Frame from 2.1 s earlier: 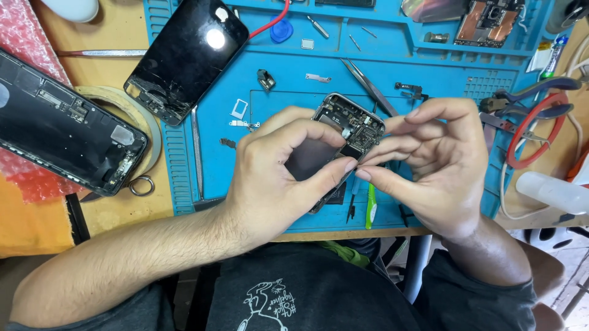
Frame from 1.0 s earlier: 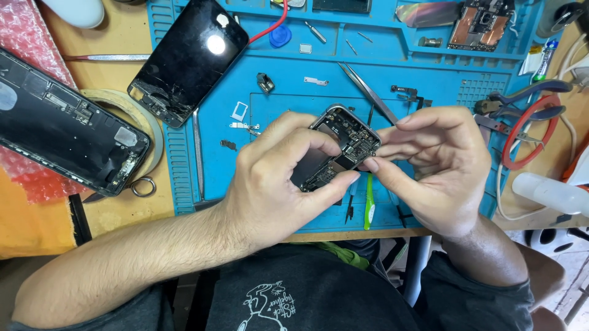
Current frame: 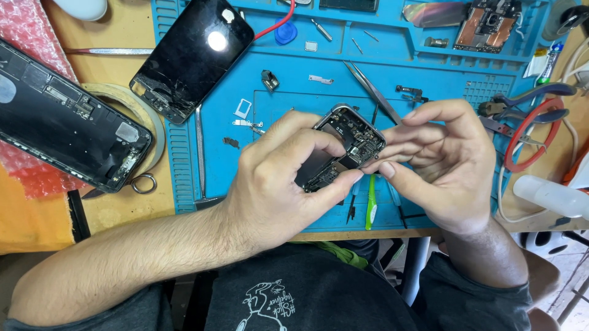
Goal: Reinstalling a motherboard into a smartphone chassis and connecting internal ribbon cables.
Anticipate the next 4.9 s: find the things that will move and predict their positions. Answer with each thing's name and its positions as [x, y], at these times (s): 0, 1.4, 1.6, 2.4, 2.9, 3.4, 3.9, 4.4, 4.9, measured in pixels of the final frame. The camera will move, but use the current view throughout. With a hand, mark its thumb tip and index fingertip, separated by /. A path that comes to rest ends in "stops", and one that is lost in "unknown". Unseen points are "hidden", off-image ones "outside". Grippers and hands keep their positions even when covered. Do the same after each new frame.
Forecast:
left hand: [358, 170]/[336, 152] [361, 171]/[334, 151] [360, 170]/[335, 152] [360, 173]/[336, 156] [357, 172]/[337, 158] [354, 169]/[336, 158] [348, 167]/[329, 153] [347, 164]/[321, 159] [345, 167]/[323, 162]
right hand: [382, 168]/[411, 125] [375, 162]/[398, 122] [374, 164]/[397, 123] [370, 173]/[396, 127] [371, 172]/[395, 125] [370, 173]/[395, 125] [368, 170]/[394, 126] [387, 159]/[409, 121] [387, 163]/[412, 125]

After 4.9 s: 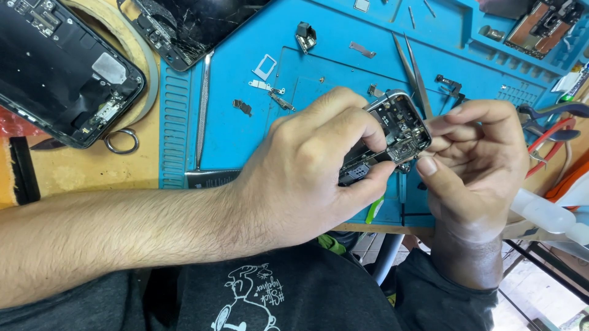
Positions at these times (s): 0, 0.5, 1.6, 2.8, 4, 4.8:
open silver smartphone chassis with motherboard: [373, 145] [372, 147] [371, 150] [342, 142] [374, 119] [367, 113]
black precision screwdriver with silver cap: hidden hidden hidden [572, 170] [382, 155] [488, 148]
left hand: [389, 158]/[371, 149] [388, 160]/[371, 150] [388, 163]/[373, 149] [355, 150]/[346, 135] [393, 136]/[385, 123] [385, 127]/[372, 126]
right hand: [422, 158]/[457, 120] [417, 156]/[456, 119] [407, 159]/[439, 120] outside/[577, 227] [371, 153]/[387, 152] [470, 159]/[488, 142]

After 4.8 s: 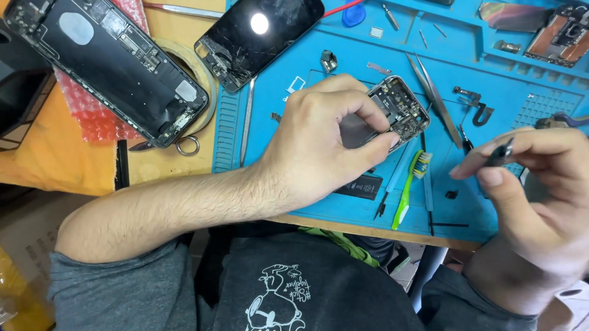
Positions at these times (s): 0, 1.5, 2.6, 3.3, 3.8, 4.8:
open silver smartphone chassis with motherboard: [377, 124] [383, 140] [378, 138] [377, 139] [375, 140] [368, 140]
black precision screwdriver with silver cap: [498, 154] [547, 150] [496, 171] [488, 170] [480, 168] [473, 172]
left hand: [395, 136]/[383, 135] [400, 153]/[393, 139] [390, 151]/[383, 140] [389, 151]/[381, 143] [380, 150]/[375, 148] [383, 153]/[392, 120]
right hand: [485, 167]/[503, 151] [489, 149]/[523, 137] [455, 160]/[464, 150] [452, 159]/[461, 147] [442, 159]/[453, 144] [439, 163]/[449, 142]

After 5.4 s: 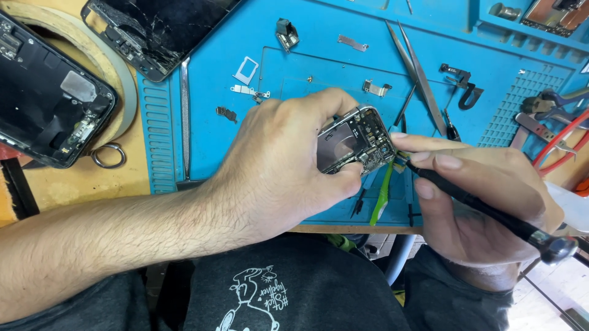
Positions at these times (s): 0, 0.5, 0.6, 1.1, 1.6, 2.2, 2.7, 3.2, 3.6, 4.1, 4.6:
open silver smartphone chassis with motherboard: [338, 148] [335, 151] [336, 152] [348, 169] [377, 179] [374, 179] [347, 176] [341, 182] stops
black precision screwdriver with silver cap: [474, 202] [474, 205] [480, 206] [516, 206] [534, 259] [538, 250] [505, 168] [490, 172] [482, 158] [479, 158] [474, 159]
left hand: [353, 165]/[356, 143] [351, 170]/[355, 149] [352, 170]/[350, 154] [357, 177]/[370, 150] [373, 159]/[400, 170] [364, 158]/[405, 167] [364, 191]/[384, 139] [362, 204]/[364, 175] [363, 208]/[365, 186] [368, 210]/[333, 197] [367, 211]/[338, 207]
right hand: [430, 177]/[441, 155] [429, 180]/[441, 158] [432, 178]/[454, 163] [466, 190]/[511, 174] [474, 249]/[515, 247] [469, 227]/[516, 217] [445, 177]/[469, 140] [442, 179]/[466, 139] [434, 171]/[449, 126] [430, 175]/[443, 133] [427, 177]/[440, 138]

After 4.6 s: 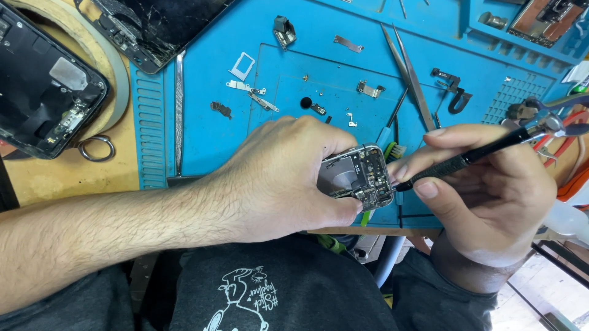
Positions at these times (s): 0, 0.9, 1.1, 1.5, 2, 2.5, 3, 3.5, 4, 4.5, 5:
open silver smartphone chassis with motherboard: [335, 180] [337, 193] [337, 193] [335, 195] [333, 196] [354, 191] [386, 226] [338, 165] [339, 157] [344, 161] [350, 157]
black precision screwdriver with silver cap: [467, 157] [478, 186] [478, 184] [476, 180] [476, 176] [536, 197] [563, 188] [550, 159] [505, 158] [486, 145] [492, 143]
left hand: [362, 208]/[334, 203] [358, 223]/[321, 199] [358, 220]/[326, 202] [359, 230]/[329, 207] [361, 230]/[342, 214] [368, 197]/[367, 179] [433, 234]/[391, 206] [381, 162]/[374, 110] [371, 179]/[379, 113] [338, 183]/[367, 129] [342, 161]/[378, 130]
right hand: [421, 175]/[435, 136] [426, 193]/[447, 157] [425, 193]/[449, 157] [430, 195]/[448, 153] [432, 187]/[452, 146] [504, 206]/[535, 166] [521, 200]/[519, 171] [512, 171]/[505, 140] [451, 151]/[473, 136] [437, 151]/[451, 127] [441, 146]/[457, 126]

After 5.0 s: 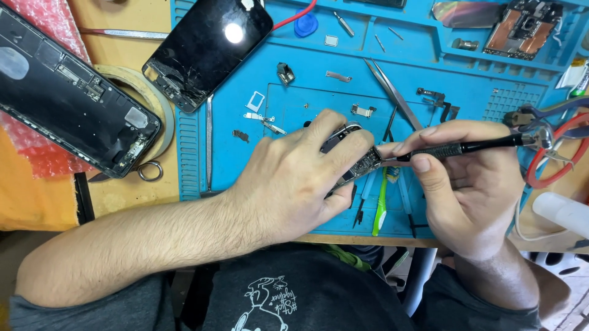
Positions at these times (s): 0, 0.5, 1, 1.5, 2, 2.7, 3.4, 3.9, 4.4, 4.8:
open silver smartphone chassis with motherboard: [344, 168] [342, 170] [340, 167] [338, 166] [339, 164] [337, 167] [338, 160] [329, 164] stops
black precision screwdriver with silver cap: [460, 148] [459, 150] [441, 179] [443, 164] [448, 171] [443, 180] [431, 190] [429, 192] [428, 192] [434, 187]
left hand: [339, 173]/[363, 144] [349, 188]/[366, 143] [345, 182]/[357, 140] [339, 177]/[356, 131] [341, 173]/[360, 141] [337, 177]/[356, 138] [321, 157]/[354, 140] [350, 178]/[347, 130] [355, 183]/[339, 134] [356, 184]/[337, 137]
right hand: [419, 154]/[429, 137] [418, 158]/[429, 136] [399, 175]/[410, 159] [401, 165]/[418, 152] [405, 166]/[421, 156] [404, 174]/[420, 160] [391, 176]/[400, 170] [392, 179]/[401, 188] [402, 190]/[415, 195] [417, 187]/[430, 195]

